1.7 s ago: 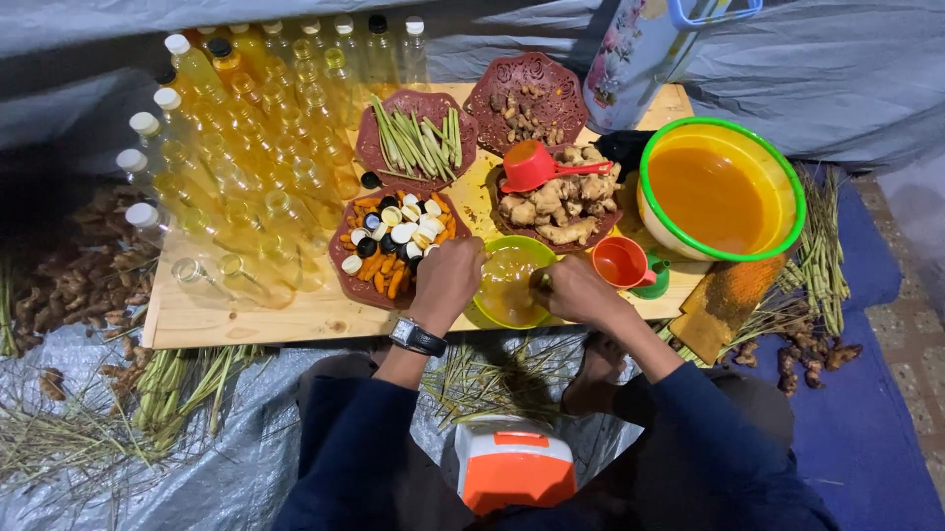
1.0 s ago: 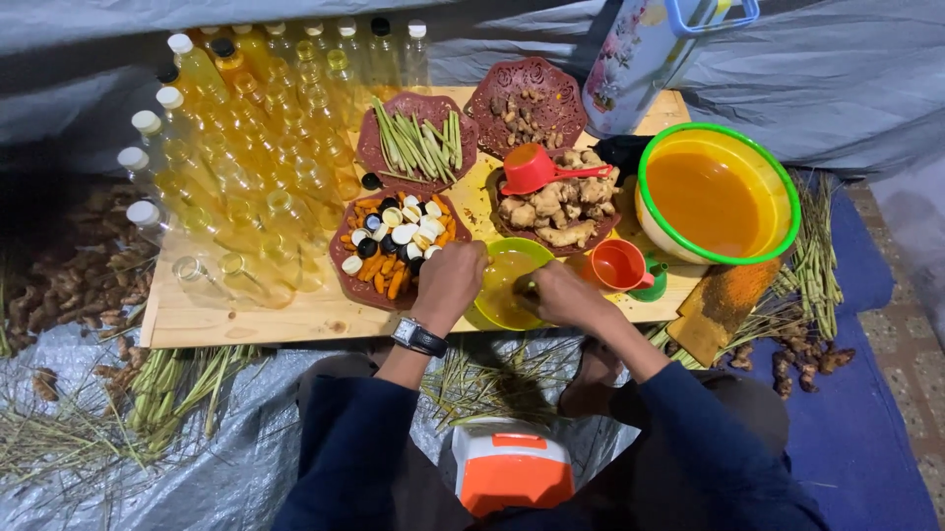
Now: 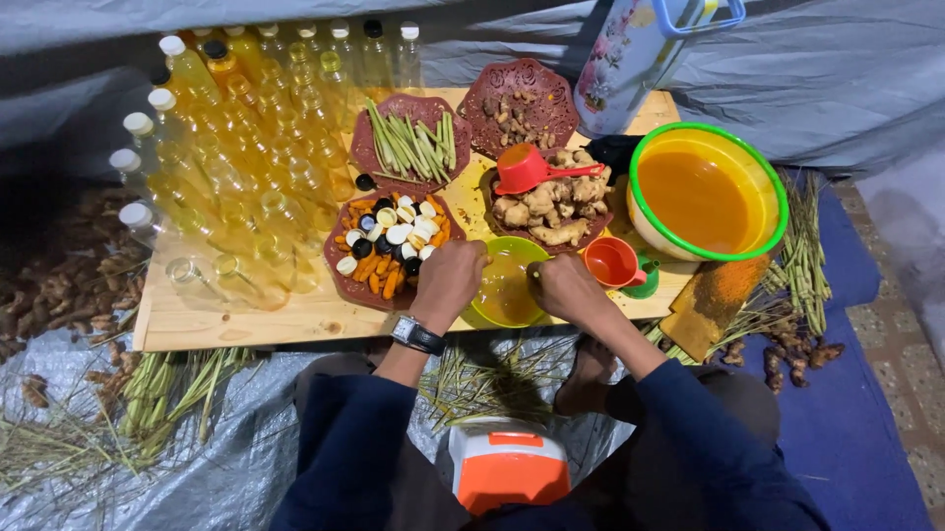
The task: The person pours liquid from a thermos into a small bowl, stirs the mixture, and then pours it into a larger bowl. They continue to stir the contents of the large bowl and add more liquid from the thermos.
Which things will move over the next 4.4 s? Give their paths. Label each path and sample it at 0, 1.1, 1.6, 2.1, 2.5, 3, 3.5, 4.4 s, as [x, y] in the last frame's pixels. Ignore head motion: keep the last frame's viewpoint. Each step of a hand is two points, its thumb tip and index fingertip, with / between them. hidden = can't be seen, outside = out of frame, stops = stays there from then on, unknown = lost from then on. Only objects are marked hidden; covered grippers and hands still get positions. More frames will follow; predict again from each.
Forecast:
small lime-green bowl: [508, 282] [508, 282] [508, 282] [508, 282] [509, 296] [526, 304] [659, 251] [776, 210]
yellow-stained stirring stick: [492, 264] [487, 259] [500, 264] [515, 269] [530, 276] [569, 258] [736, 187] [766, 183]
yellow-stained stirring stick: [527, 271] [527, 251] [525, 260] [521, 272] [535, 279] [577, 260] [742, 191] [769, 188]
left hand: [484, 254]/[478, 269] [480, 251]/[480, 259] [519, 268]/[525, 256] [515, 253]/[515, 244] [531, 256]/[528, 247] [575, 231]/[576, 221] [761, 145]/[754, 134] [778, 143]/[768, 130]
right hand: [534, 285]/[530, 279] [537, 264]/[544, 258] [520, 296]/[523, 277] [566, 314]/[570, 297] [546, 311]/[544, 289] [567, 319]/[559, 296] [698, 277]/[682, 265] [787, 226]/[807, 218]

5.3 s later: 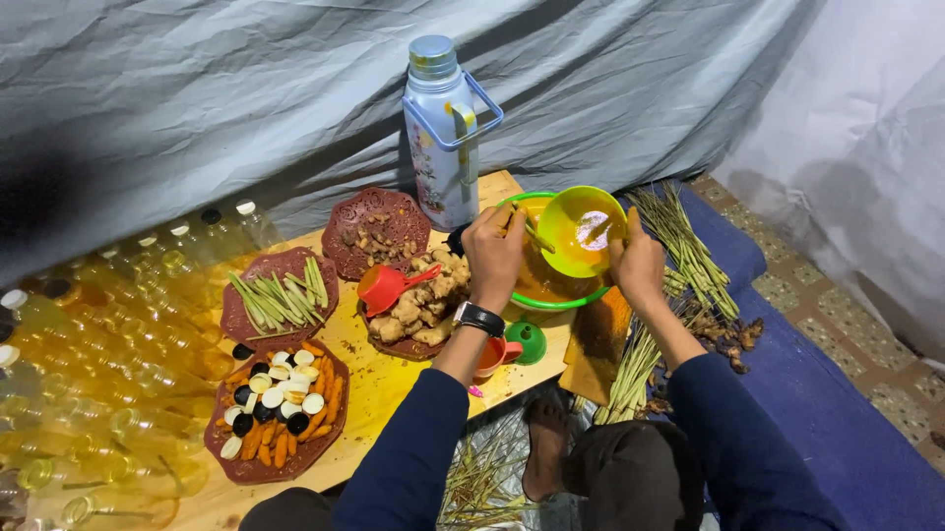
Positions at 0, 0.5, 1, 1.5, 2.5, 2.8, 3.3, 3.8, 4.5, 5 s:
small lime-green bowl: [582, 232] [505, 273] [408, 405] [396, 407] stops
red plastic mug: [479, 352] [479, 352] [479, 352] [479, 352] [471, 352] [492, 299] [547, 253] [540, 231] [479, 355] [476, 363]
yellow-stained stirring stick: [533, 233] [458, 246] [379, 342] [369, 371] [362, 381] [354, 381] [345, 388] [347, 386] [354, 379] [378, 371]
yellow-stained stirring stick: [537, 235] [464, 245] [385, 341] [376, 370] [371, 377] [364, 377] [358, 382] [358, 381] [364, 375] [390, 364]
left hand: [519, 207]/[512, 197] [436, 215]/[431, 202] [362, 312]/[367, 312] [366, 343]/[368, 332] [361, 350]/[362, 342] [351, 349]/[353, 338] [347, 352]/[351, 338] [346, 351]/[346, 338] [344, 349]/[345, 338] [381, 341]/[383, 332]
right hand: [611, 236]/[630, 212] [556, 290]/[548, 280] [452, 404]/[442, 395] [473, 392]/[464, 364] [496, 366]/[508, 368] [521, 327]/[529, 337] [567, 264]/[574, 267] [568, 259]/[568, 263] [505, 381]/[523, 388] [497, 357]/[503, 339]

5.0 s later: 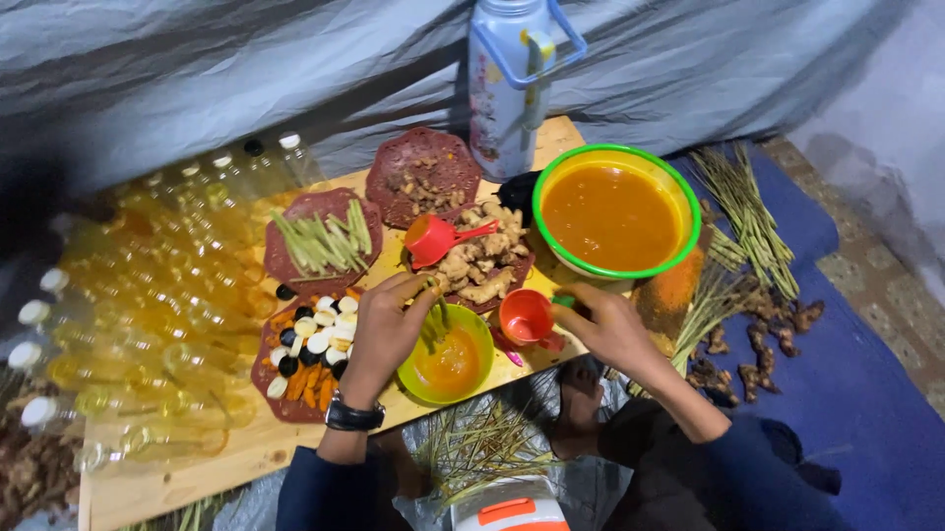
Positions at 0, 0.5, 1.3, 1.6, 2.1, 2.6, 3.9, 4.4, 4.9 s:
yellow-stained stirring stick: [442, 314] [524, 267] [633, 227] [633, 202] [610, 241] [634, 209] [584, 222] [663, 230] [595, 168]
left hand: [434, 290]/[435, 280] [523, 286]/[528, 291] [423, 282]/[425, 267] stops
right hand: [550, 315]/[555, 296] [524, 277]/[514, 292] [654, 220]/[664, 217] [645, 198]/[661, 212] [633, 257]/[616, 245] [643, 207]/[666, 211] [592, 222]/[607, 221] [690, 207]/[699, 215] [613, 172]/[613, 174]

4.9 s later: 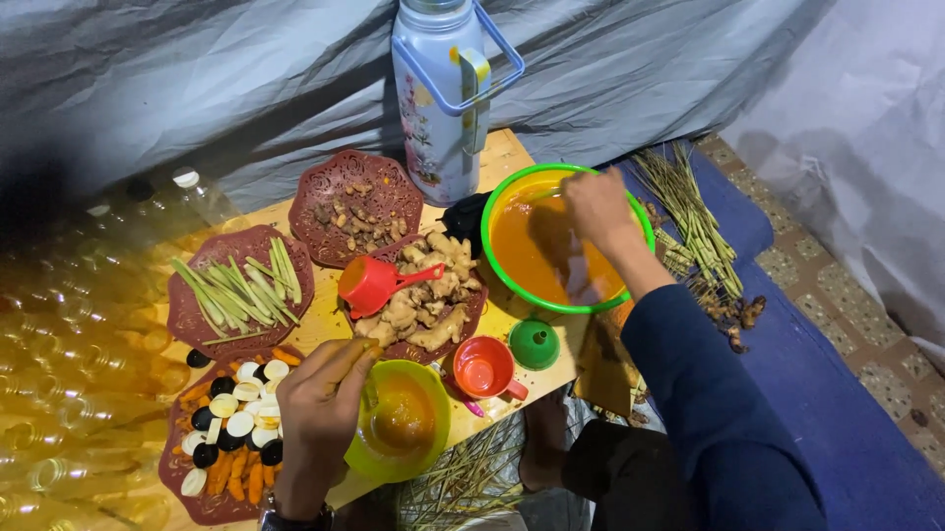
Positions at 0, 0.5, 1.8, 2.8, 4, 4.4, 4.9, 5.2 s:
yellow-stained stirring stick: [369, 385] [365, 392] [498, 237] [505, 224] [501, 227] [497, 222] [492, 217] [488, 212]
yellow-stained stirring stick: [555, 193] [597, 277] [613, 207] [610, 193] [525, 194] [538, 256] [584, 200] [529, 186]
left hand: [372, 359]/[371, 341] [367, 360]/[366, 340] [496, 231]/[497, 218] [497, 222]/[500, 208] [487, 217]/[486, 204] [482, 212]/[481, 199] [484, 209]/[483, 198] [477, 202]/[474, 189]
right hand: [574, 198]/[574, 200] [576, 276]/[635, 264] [633, 206]/[638, 203] [648, 168]/[643, 175] [541, 167]/[543, 168] [548, 248]/[555, 251] [599, 178]/[598, 179] [548, 171]/[546, 172]

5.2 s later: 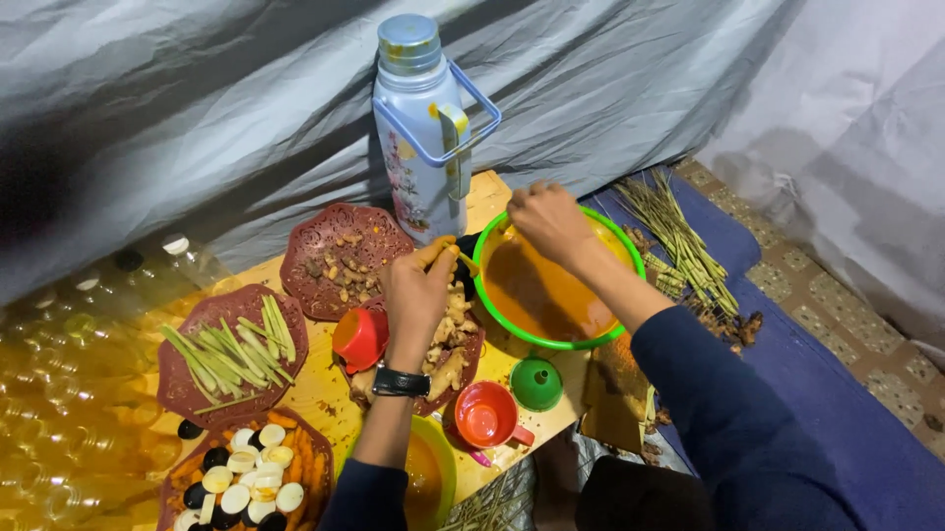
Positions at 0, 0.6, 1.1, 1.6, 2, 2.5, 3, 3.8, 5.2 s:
yellow-stained stirring stick: [465, 261] [456, 260] [466, 270] [470, 267] [477, 276] [478, 279] [476, 275] [472, 276] [477, 299]
yellow-stained stirring stick: [506, 227] [501, 287] [620, 294] [532, 246] [524, 294] [618, 263] [522, 256] [567, 241] [530, 265]
left hand: [454, 252]/[450, 240] [441, 249]/[437, 236] [454, 263]/[449, 250] [460, 257]/[457, 242] [466, 265]/[468, 253] [468, 268]/[468, 255] [466, 263]/[466, 250] [464, 267]/[465, 255] [461, 288]/[462, 285]
right hand: [524, 211]/[522, 212] [513, 288]/[516, 289] [637, 274]/[642, 278] [543, 247]/[549, 243] [543, 310]/[550, 309] [642, 245]/[642, 249] [539, 270]/[539, 267] [582, 229]/[580, 229] [540, 258]/[547, 265]

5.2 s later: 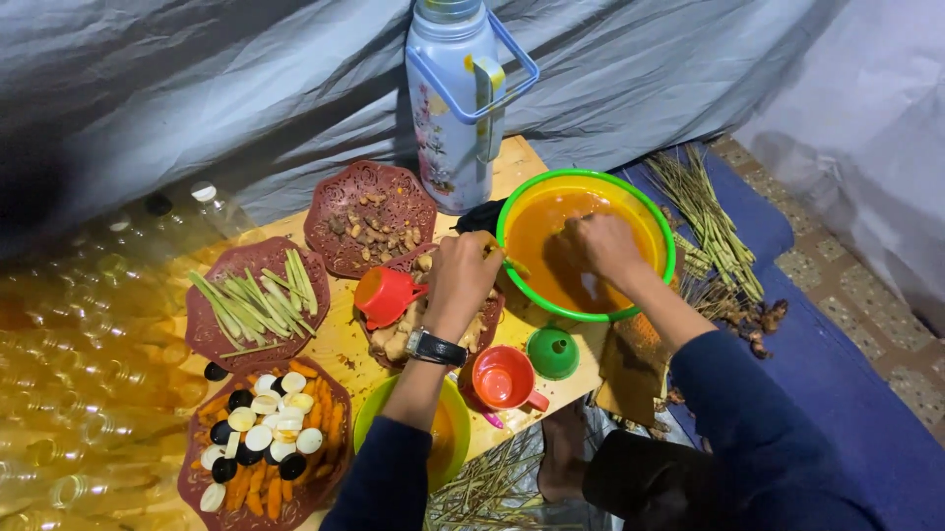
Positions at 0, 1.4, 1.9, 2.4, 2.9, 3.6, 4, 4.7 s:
yellow-stained stirring stick: [512, 264] [514, 267] [521, 266] [514, 273] [531, 283] [535, 293] stops
yellow-stained stirring stick: [563, 236] [602, 242] [607, 291] [602, 289] [611, 304] [607, 302] [620, 289] [617, 317]
left hand: [497, 252]/[497, 249] [498, 258]/[498, 256] [501, 258]/[505, 253] [492, 266]/[494, 263] [511, 274]/[509, 269] [518, 304]/[515, 292] [520, 307]/[523, 294] [526, 312]/[533, 302]
right hand: [573, 230]/[580, 237] [625, 233]/[626, 233] [625, 296]/[635, 291] [637, 313]/[634, 306] [638, 327]/[641, 330] [625, 308]/[624, 309] [627, 309]/[630, 318] [611, 343]/[610, 323]

